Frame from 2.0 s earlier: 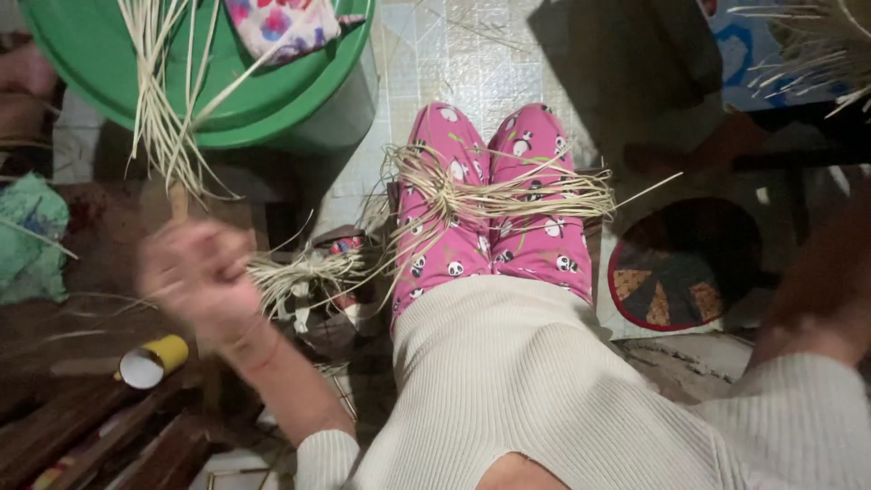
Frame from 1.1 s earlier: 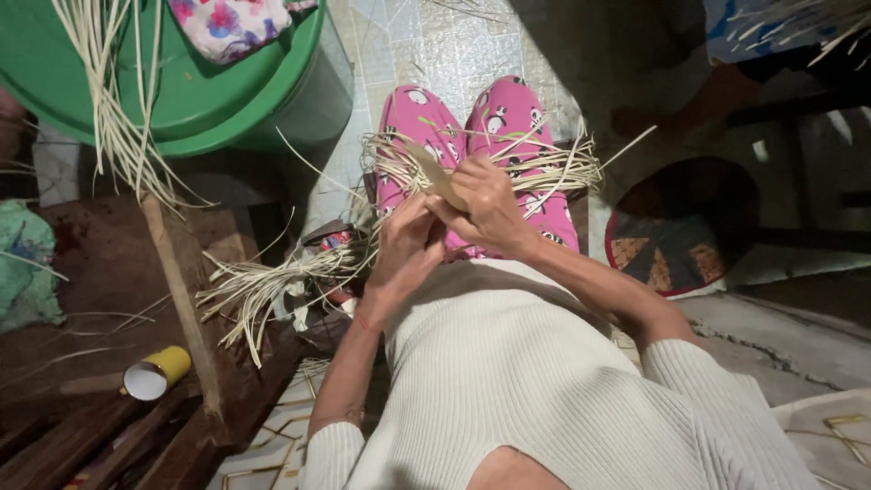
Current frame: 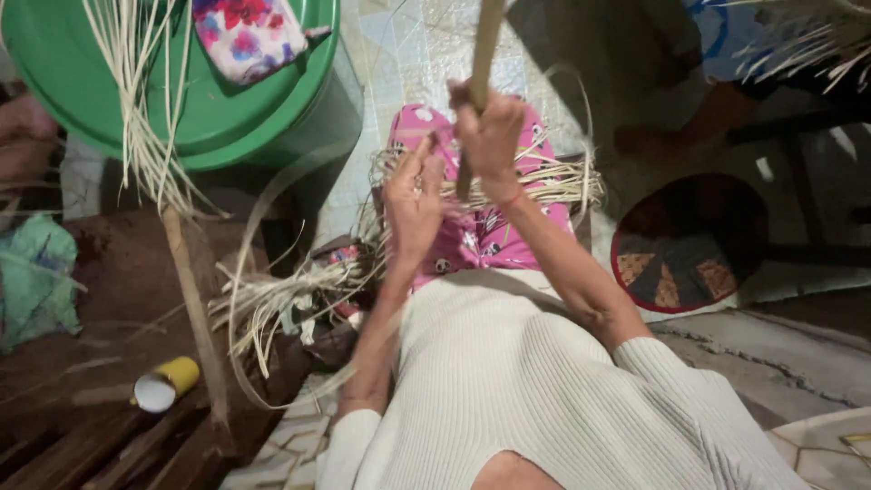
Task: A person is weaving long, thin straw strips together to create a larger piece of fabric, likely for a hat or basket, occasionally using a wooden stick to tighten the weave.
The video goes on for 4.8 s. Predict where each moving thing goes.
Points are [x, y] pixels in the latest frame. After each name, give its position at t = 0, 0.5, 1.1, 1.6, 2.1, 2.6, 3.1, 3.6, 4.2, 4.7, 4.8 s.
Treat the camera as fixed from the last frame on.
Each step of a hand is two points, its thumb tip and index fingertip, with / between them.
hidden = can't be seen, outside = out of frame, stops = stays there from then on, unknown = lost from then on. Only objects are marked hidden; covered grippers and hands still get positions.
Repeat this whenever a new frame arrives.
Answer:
flat wooden stick: [479, 88] [466, 82] [559, 46] [438, 137] [504, 61] [649, 79] [530, 78] [456, 95] [630, 72] [498, 168] [482, 148]
long thin straw strip: [279, 184] [263, 242] [274, 267] [293, 260] [390, 264] [109, 331] [455, 186] [465, 194] [288, 237] [506, 246] [517, 243]
left hand: [438, 165]/[424, 140] [387, 207]/[396, 202] [97, 366]/[108, 367] [447, 195]/[454, 200] [380, 268]/[393, 268] [47, 421]/[86, 396] [445, 195]/[446, 201] [447, 208]/[452, 215] [242, 270]/[235, 280] [446, 190]/[439, 205] [444, 190]/[444, 202]
right hand: [456, 86]/[448, 96] [451, 75]/[445, 82] [552, 50]/[547, 52] [433, 174]/[434, 178] [504, 71]/[504, 84] [638, 94]/[645, 101] [505, 119]/[503, 128] [454, 128]/[473, 140] [617, 77]/[628, 91] [450, 167]/[462, 184] [445, 149]/[463, 173]

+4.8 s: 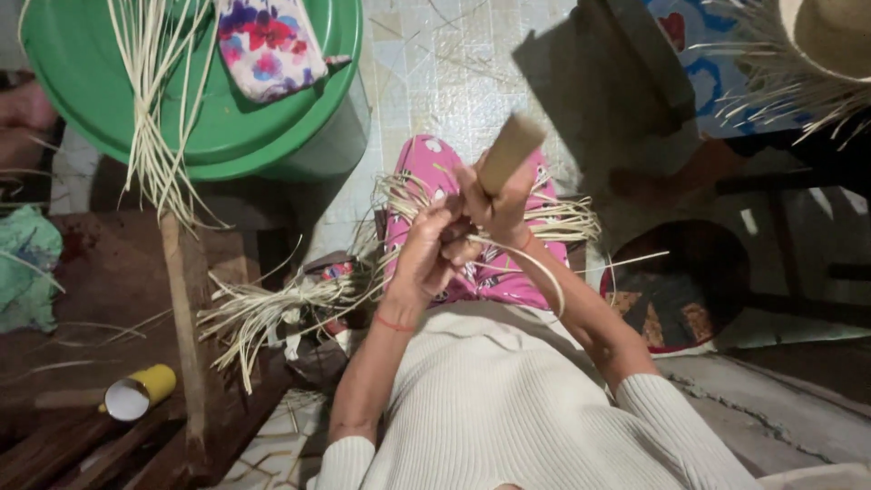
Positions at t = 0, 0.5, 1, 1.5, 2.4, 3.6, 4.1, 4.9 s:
flat wooden stick: [501, 163] [609, 92] [686, 178] [422, 305] [437, 288] stops
partly woven straw piece: [476, 218] [476, 218] [476, 218] [476, 218] [476, 218] [476, 218] [451, 222] [457, 217]
long thin straw strip: [524, 259] [322, 306] [209, 283] [257, 275] [498, 142] [393, 93] [514, 189] [521, 190]
left hand: [458, 201]/[457, 214] [254, 269]/[248, 288] [67, 323]/[84, 327] [452, 210]/[456, 199] [356, 243]/[361, 239] [271, 173]/[273, 171] [422, 212]/[417, 216] [414, 210]/[411, 217]
right hand: [460, 163]/[476, 188] [603, 86]/[590, 82] [688, 151]/[694, 169] [458, 284]/[458, 274] [611, 56]/[599, 61] [614, 23]/[622, 15] [438, 215]/[445, 214] [434, 219]/[430, 209]

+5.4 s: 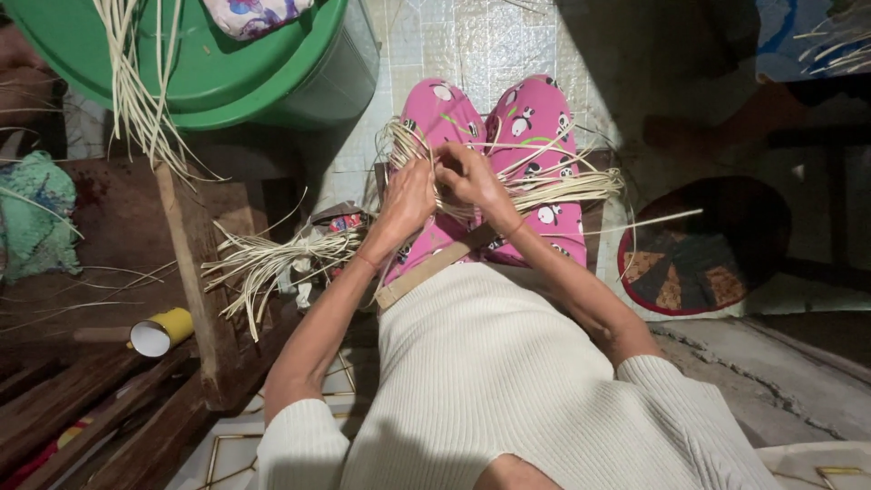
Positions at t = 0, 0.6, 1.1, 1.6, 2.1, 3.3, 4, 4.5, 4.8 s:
partly woven straw piece: [470, 184] [469, 195] [471, 198] [465, 198] [462, 202] [478, 176] [471, 194] [467, 207] [464, 196]
long thin straw strip: [572, 231] [575, 168] [584, 253] [591, 248] [588, 258] [681, 155] [579, 230] [333, 139] [584, 250]
left hand: [431, 176]/[431, 181] [431, 191]/[428, 196] [434, 196]/[435, 199] [433, 200]/[430, 202] [435, 212]/[433, 209] [413, 180]/[409, 167] [437, 202]/[434, 201] [343, 180]/[333, 175] [439, 216]/[427, 207]
right hand: [434, 177]/[430, 161] [446, 203]/[447, 196] [451, 217]/[449, 209] [450, 215]/[452, 217] [453, 202]/[455, 195] [607, 222]/[606, 180] [452, 227]/[443, 210] [455, 235]/[441, 226] [454, 229]/[451, 209]

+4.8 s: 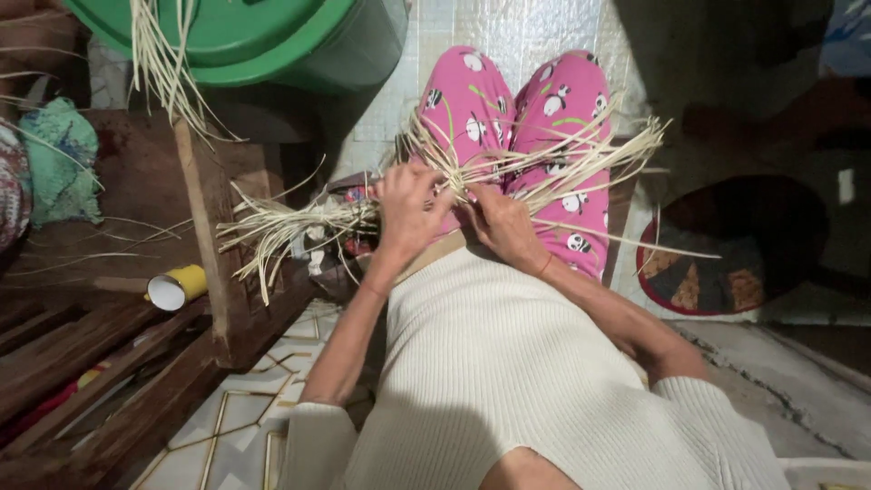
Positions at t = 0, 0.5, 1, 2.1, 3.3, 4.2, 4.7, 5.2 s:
partly woven straw piece: [479, 170] [513, 120] [577, 123] [536, 127] [557, 136] [541, 129] [546, 134] [517, 134]
left hand: [451, 191]/[439, 181] [506, 177]/[509, 143] [548, 159]/[573, 125] [413, 131]/[415, 119] [556, 132]/[567, 126] [525, 149]/[514, 145] [530, 147]/[517, 151] [499, 152]/[486, 160]
right hand: [466, 205]/[464, 184] [525, 155]/[518, 137] [583, 158]/[587, 171] [591, 161]/[597, 172] [542, 185]/[539, 162] [539, 179]/[548, 154] [538, 179]/[538, 170] [508, 186]/[511, 165]

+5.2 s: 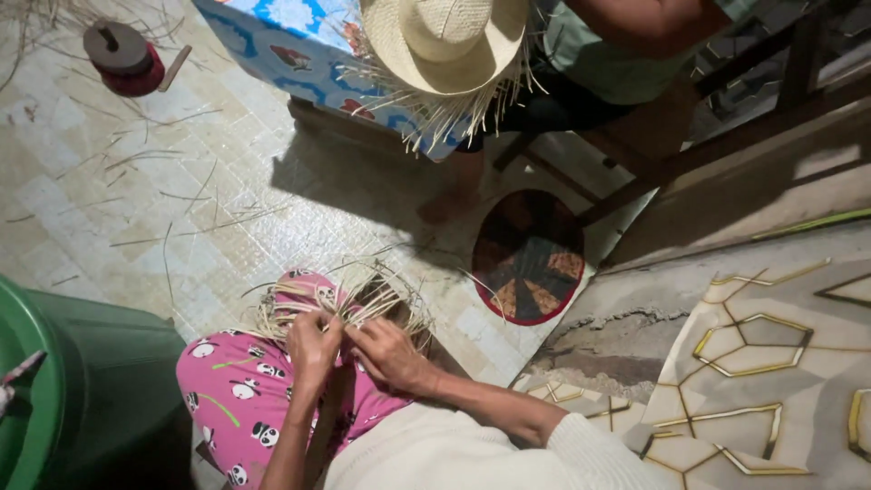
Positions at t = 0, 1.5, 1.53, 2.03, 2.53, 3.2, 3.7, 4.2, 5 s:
partly woven straw piece: [340, 302] [353, 267] [348, 270] [353, 270] [347, 268] [347, 262] [347, 261] [358, 266] [344, 269]
left hand: [339, 321]/[335, 331] [351, 293]/[353, 295] [351, 294]/[356, 297] [357, 293]/[359, 293] [355, 291]/[355, 294] [356, 280]/[357, 275] [355, 274]/[359, 274] [364, 280]/[367, 284] [368, 282]/[365, 284]
right hand: [354, 347]/[347, 330] [365, 293]/[368, 292] [362, 297]/[364, 297] [377, 286]/[376, 290] [372, 295]/[371, 286] [371, 283]/[367, 281] [374, 278]/[378, 275] unknown

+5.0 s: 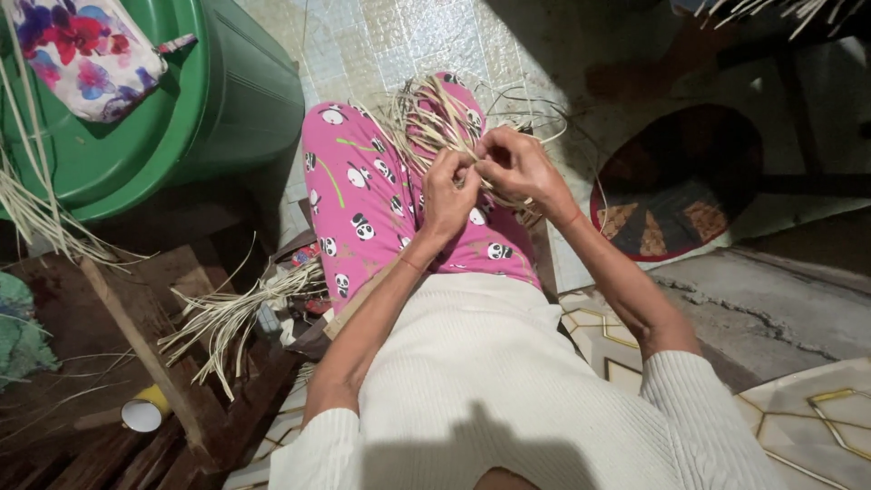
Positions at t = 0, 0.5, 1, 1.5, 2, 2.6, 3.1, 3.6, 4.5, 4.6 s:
left hand: [474, 168]/[471, 168] [485, 171]/[482, 171] [489, 203]/[479, 202] [463, 158]/[459, 163] [456, 176]/[457, 174] [459, 182]/[458, 184] stops
right hand: [479, 172]/[478, 156] [423, 307]/[410, 296] [477, 179]/[474, 155] [478, 176]/[473, 147] [463, 181]/[465, 176] [469, 202]/[474, 202] [471, 193]/[473, 196] [468, 205]/[469, 205] [464, 177]/[465, 174] [469, 183]/[472, 183]

